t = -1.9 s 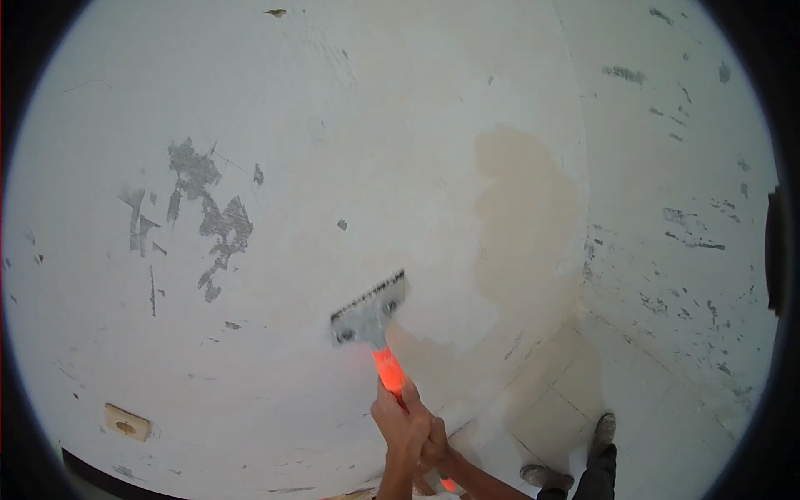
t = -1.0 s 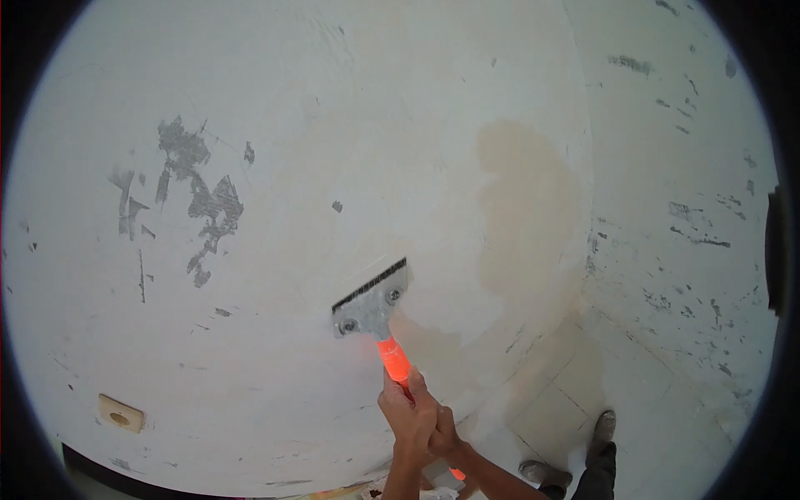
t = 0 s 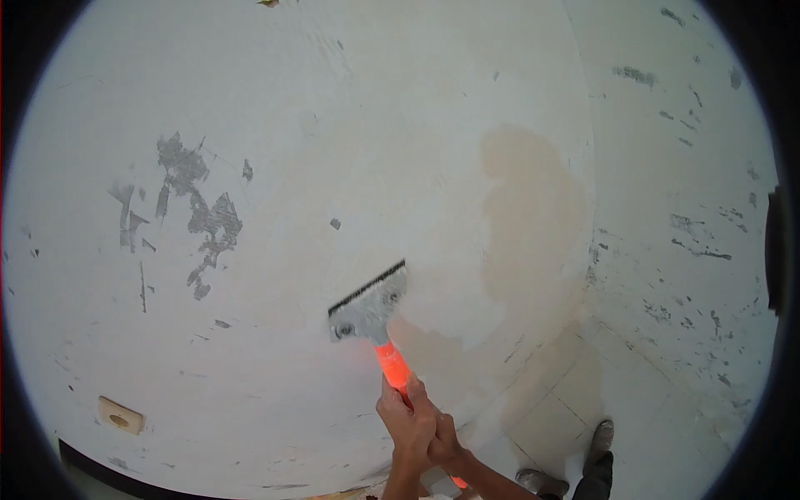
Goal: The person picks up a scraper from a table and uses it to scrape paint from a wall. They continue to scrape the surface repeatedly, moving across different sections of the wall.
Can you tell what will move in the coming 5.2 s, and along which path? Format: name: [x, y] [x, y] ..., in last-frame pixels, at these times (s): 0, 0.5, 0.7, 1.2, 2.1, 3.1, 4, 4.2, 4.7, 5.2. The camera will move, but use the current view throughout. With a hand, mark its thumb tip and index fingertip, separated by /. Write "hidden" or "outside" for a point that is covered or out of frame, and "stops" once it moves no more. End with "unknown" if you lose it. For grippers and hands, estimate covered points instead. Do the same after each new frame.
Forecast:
orange-handled wall scraper: [391, 362] [389, 356] [392, 361] [394, 364] [395, 355] [398, 352] [404, 358] [409, 358] stops
left hand: [410, 374]/[416, 383] [408, 368]/[412, 378] [410, 374]/[412, 383] [412, 375]/[417, 384] [418, 362]/[422, 373] [424, 359]/[427, 366] [425, 363]/[428, 370] [428, 363]/[432, 371] [432, 359]/[439, 367] [434, 358]/[440, 366]
right hand: [419, 421]/[416, 392] [417, 417]/[413, 389] [418, 416]/[415, 388] [419, 419]/[416, 390] [428, 410]/[423, 383] [435, 407]/[429, 380] [437, 404]/[428, 377] [441, 405]/[433, 376] [448, 403]/[437, 375] [450, 401]/[442, 372]

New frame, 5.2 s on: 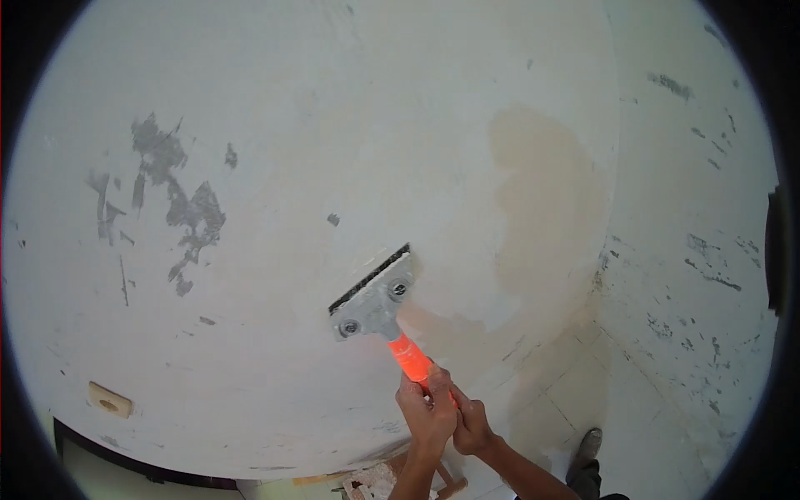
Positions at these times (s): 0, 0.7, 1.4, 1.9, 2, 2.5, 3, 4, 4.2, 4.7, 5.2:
orange-handled wall scraper: [410, 356] [413, 350] [417, 345] [425, 356] [414, 350] [424, 355] [417, 346] [429, 347] [416, 348] [411, 361] [401, 357]
left hand: [432, 366]/[438, 373] [432, 360]/[439, 367] [437, 355]/[443, 361] [444, 365]/[451, 369] [433, 359]/[440, 363] [437, 365]/[445, 367] [430, 357]/[439, 361] [445, 357]/[447, 353] [426, 358]/[431, 356] [424, 370]/[417, 361] [413, 372]/[405, 363]
right hand: [444, 407]/[439, 376] [453, 401]/[445, 369] [460, 397]/[451, 368] [467, 402]/[459, 372] [460, 396]/[451, 364] [461, 401]/[455, 369] [459, 399]/[451, 364] [468, 399]/[458, 364] [460, 394]/[449, 360] [437, 408]/[433, 375] [418, 408]/[417, 381]

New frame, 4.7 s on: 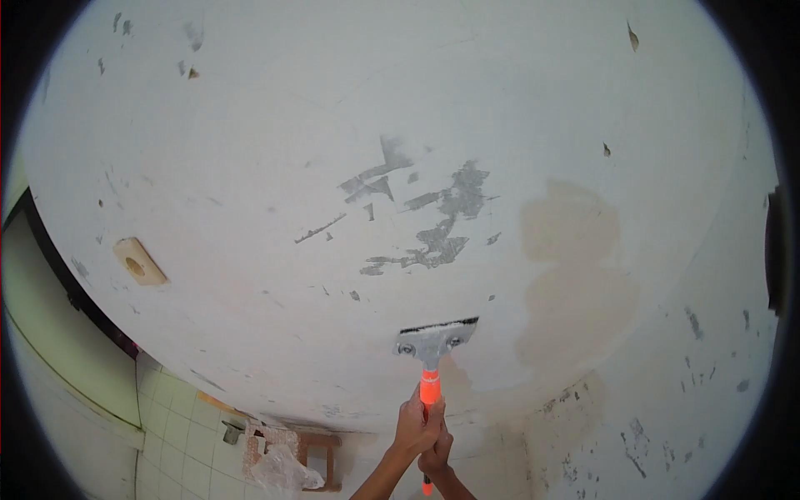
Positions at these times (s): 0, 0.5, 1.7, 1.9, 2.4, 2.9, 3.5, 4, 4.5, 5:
orange-handled wall scraper: [430, 386] [425, 380] [430, 358] [406, 383] [405, 387] [370, 375] [348, 377] stops
left hand: [441, 398]/[436, 389] [435, 396]/[429, 387] [442, 381]/[436, 374] [417, 404]/[414, 408] [415, 404]/[413, 411] [378, 397]/[378, 402] [358, 397]/[356, 402] stops
right hand: [427, 426]/[432, 403] [410, 419]/[415, 399] [409, 415]/[412, 392] [399, 432]/[408, 412] [401, 434]/[411, 413] [365, 426]/[375, 405] [339, 423]/[352, 404] stops

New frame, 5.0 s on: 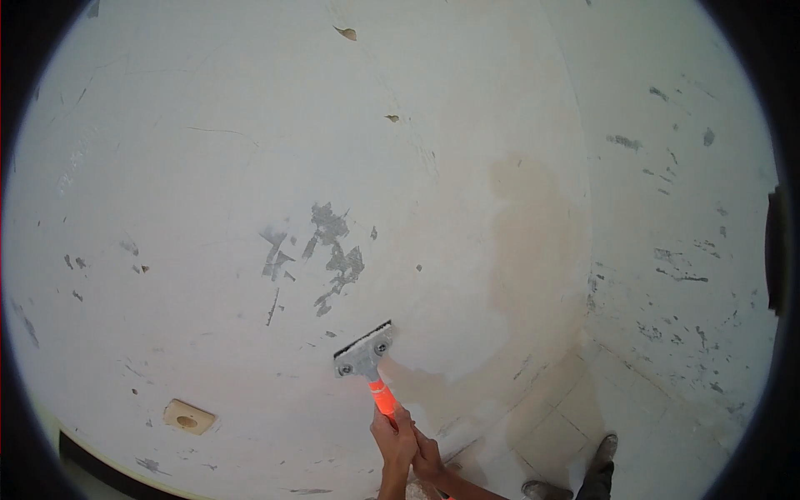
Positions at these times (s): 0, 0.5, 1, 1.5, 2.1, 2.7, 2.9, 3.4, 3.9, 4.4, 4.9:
orange-handled wall scraper: [382, 395] [369, 365] [383, 371] [384, 369] [391, 329] [439, 362] [454, 376] [461, 370] [472, 346] [475, 329] [482, 333]
left hand: [397, 403]/[400, 411] [386, 375]/[392, 384] [397, 384]/[396, 386] [400, 383]/[399, 385] [410, 343]/[415, 356] [456, 368]/[459, 374] [468, 381]/[469, 386] [476, 375]/[478, 377] [486, 346]/[490, 346] [489, 330]/[497, 325] [493, 338]/[501, 330]
right hand: [406, 439]/[405, 417] [397, 418]/[396, 393] [400, 430]/[396, 408] [405, 429]/[401, 410] [423, 395]/[414, 376] [468, 400]/[463, 381] [475, 409]/[471, 392] [488, 397]/[483, 378] [507, 366]/[499, 350] [518, 348]/[505, 332] [523, 350]/[510, 336]

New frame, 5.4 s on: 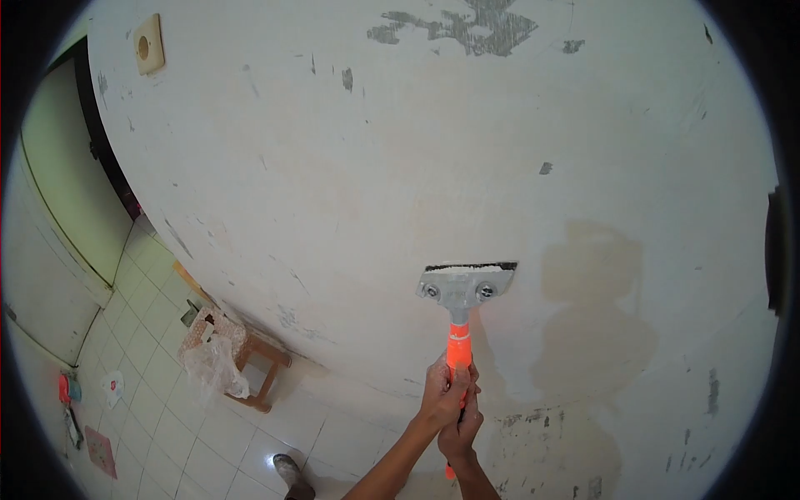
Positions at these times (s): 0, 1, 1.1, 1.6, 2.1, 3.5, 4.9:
orange-handled wall scraper: [459, 345] [466, 348] [464, 344] [462, 347] [457, 334] [457, 331] [454, 325]
left hand: [463, 365]/[471, 369] [471, 365]/[478, 370] [470, 361]/[478, 365] [466, 360]/[474, 366] [463, 354]/[471, 360] [461, 350]/[467, 359] [462, 345]/[465, 358]
right hand: [452, 402]/[461, 378] [461, 400]/[474, 375] [457, 396]/[469, 371] [459, 394]/[471, 369] [452, 389]/[462, 367] [444, 390]/[459, 363] [440, 392]/[458, 360]

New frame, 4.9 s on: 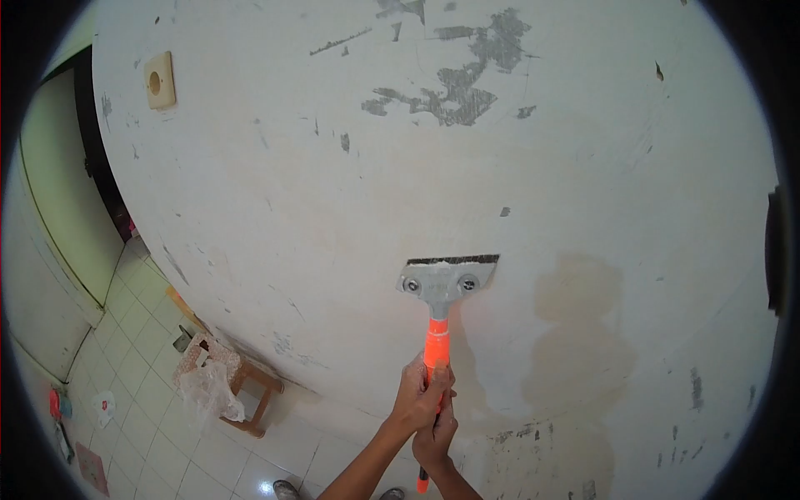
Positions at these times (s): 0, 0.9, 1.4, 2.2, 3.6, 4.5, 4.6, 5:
orange-handled wall scraper: [438, 344] [427, 337] [458, 337] [468, 351] [449, 349] [413, 343] [410, 341] [406, 345]
left hand: [444, 359]/[448, 372] [438, 356]/[436, 366] [467, 355]/[467, 342] [480, 365]/[477, 358] [465, 362]/[459, 369] [426, 358]/[423, 363] [422, 355]/[419, 361] [418, 360]/[416, 369]
right hand: [428, 404]/[443, 375] [407, 398]/[421, 376] [433, 398]/[451, 372] [438, 404]/[463, 377] [414, 404]/[434, 380] [379, 403]/[410, 376] stops

